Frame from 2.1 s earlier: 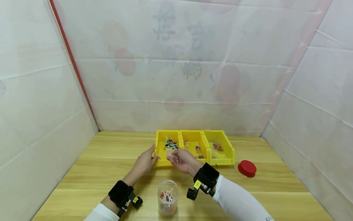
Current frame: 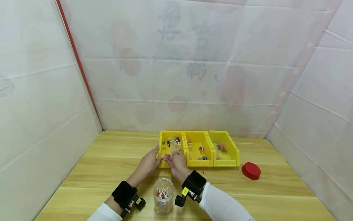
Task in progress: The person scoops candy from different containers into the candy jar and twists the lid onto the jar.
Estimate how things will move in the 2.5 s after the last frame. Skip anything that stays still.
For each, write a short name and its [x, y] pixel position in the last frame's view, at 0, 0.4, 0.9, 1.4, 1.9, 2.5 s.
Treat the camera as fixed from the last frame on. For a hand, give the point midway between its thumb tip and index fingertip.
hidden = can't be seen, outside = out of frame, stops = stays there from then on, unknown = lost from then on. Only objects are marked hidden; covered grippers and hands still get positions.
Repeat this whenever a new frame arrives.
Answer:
right hand: [174, 156] [175, 154] [174, 154] [176, 154] [178, 153] [186, 152]

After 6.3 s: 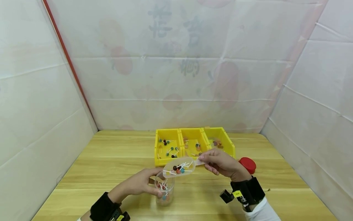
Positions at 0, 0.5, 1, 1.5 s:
bunch of colorful lollipops: hidden [177, 173] [166, 183] [165, 185]

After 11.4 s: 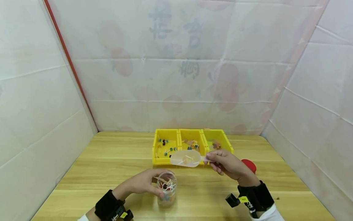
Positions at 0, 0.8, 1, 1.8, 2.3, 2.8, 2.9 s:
translucent plastic scoop: hidden [188, 171] [189, 171] [197, 151] [215, 142] [227, 147] [228, 148]
bunch of orange lollipops: hidden [179, 176] [169, 180] [166, 183] [165, 182] hidden hidden

